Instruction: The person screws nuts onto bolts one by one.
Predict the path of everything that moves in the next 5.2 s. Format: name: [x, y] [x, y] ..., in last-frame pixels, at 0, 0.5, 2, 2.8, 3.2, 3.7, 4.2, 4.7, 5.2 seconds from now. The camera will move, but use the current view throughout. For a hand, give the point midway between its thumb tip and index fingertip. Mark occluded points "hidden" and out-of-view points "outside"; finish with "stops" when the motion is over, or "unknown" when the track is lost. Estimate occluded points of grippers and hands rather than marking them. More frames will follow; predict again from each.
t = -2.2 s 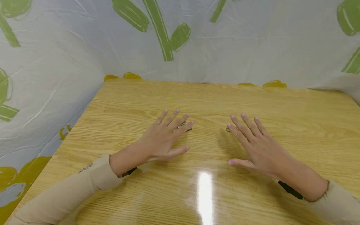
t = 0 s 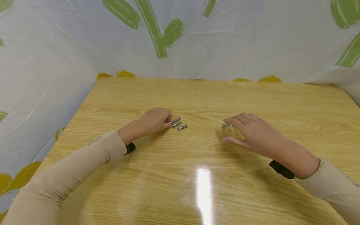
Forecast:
long steel bolt: [175, 120] [172, 118] [194, 113] [196, 114] [196, 114] [199, 113] [205, 112] stops
steel hex nut: [228, 124] [228, 124] [228, 124] [227, 124] [229, 119] [223, 114] [216, 111] stops
left hand: [176, 125] [174, 122] [194, 115] [195, 115] [195, 116] [198, 115] [204, 113] stops
right hand: [231, 131] [231, 132] [233, 125] [232, 126] [234, 121] [230, 115] [224, 112] stops

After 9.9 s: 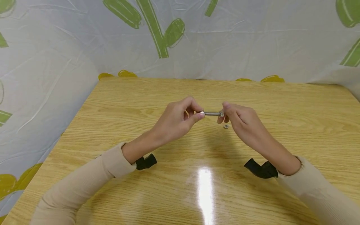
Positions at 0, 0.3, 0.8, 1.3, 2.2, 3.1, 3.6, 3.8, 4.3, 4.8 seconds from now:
steel hex nut: [222, 114] [220, 113] [221, 115] [221, 115] [221, 116] [221, 114] [221, 115] [221, 115] [219, 115] [214, 117]
right hand: [227, 112] [224, 112] [227, 117] [227, 117] [225, 120] [225, 115] [226, 119] [226, 120] [224, 117] [218, 119]

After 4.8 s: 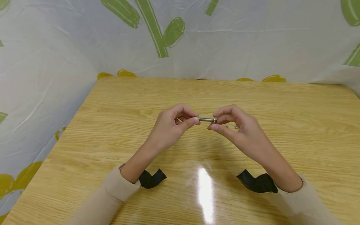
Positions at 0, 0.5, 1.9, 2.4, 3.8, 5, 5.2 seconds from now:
right hand: [218, 123] [222, 123] [224, 121] [226, 123] stops

